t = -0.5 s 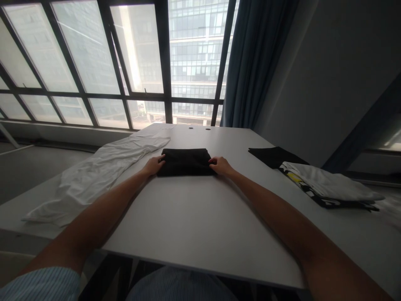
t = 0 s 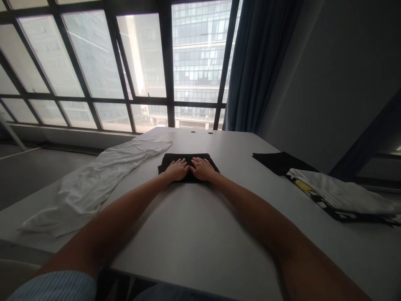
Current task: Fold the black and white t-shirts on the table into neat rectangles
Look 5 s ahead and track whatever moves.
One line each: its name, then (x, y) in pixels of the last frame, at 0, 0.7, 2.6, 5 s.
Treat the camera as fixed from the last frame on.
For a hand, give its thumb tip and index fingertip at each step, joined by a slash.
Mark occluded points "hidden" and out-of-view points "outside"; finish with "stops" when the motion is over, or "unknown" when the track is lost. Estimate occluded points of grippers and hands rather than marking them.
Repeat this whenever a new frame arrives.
black t-shirt: (189, 166) (187, 168) (195, 166) (271, 157)
left hand: (188, 166)/(188, 163) (176, 165)/(170, 159) (163, 164)/(165, 164) (165, 166)/(163, 166)
right hand: (190, 167)/(192, 161) (204, 168)/(208, 165) (210, 148)/(212, 148) (295, 161)/(302, 165)

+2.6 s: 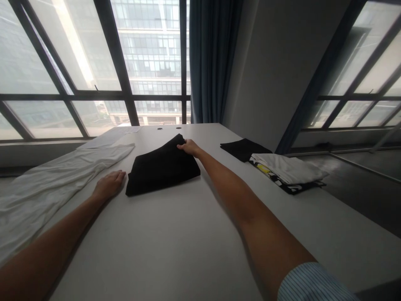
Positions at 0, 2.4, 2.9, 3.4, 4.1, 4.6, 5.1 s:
black t-shirt: (164, 169) (236, 145) stops
white t-shirt: (53, 180) (53, 180) (53, 180) (8, 212) (131, 177) (158, 170) (166, 174)
left hand: (123, 175)/(127, 174) (126, 177)/(124, 177) (129, 177)/(128, 174) (110, 175)/(104, 172) (172, 181)/(173, 180) (116, 186)/(115, 174) (86, 185)/(86, 177)
right hand: (176, 147)/(179, 146) (254, 146)/(260, 148) unknown

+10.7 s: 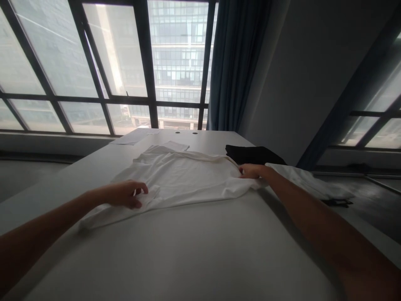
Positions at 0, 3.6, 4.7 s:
left hand: (141, 209)/(145, 199) (131, 166)/(132, 161) (106, 219)/(118, 208)

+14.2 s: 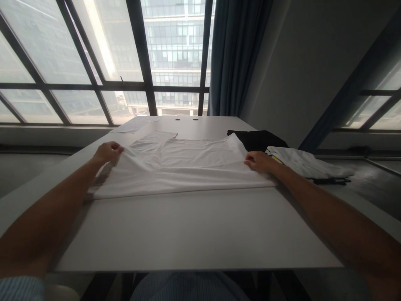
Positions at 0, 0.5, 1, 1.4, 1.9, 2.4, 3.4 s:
left hand: (123, 149)/(119, 150) (133, 152)/(132, 145) (147, 143)/(146, 141) (145, 150)/(144, 145) (126, 163)/(124, 158) (114, 166)/(107, 166) (98, 176)/(96, 174)
right hand: (245, 162)/(246, 162) (245, 162)/(244, 160) (246, 162)/(242, 162) (246, 162)/(243, 161) (249, 161)/(246, 158) (235, 159)/(233, 155) (158, 147)/(156, 147)

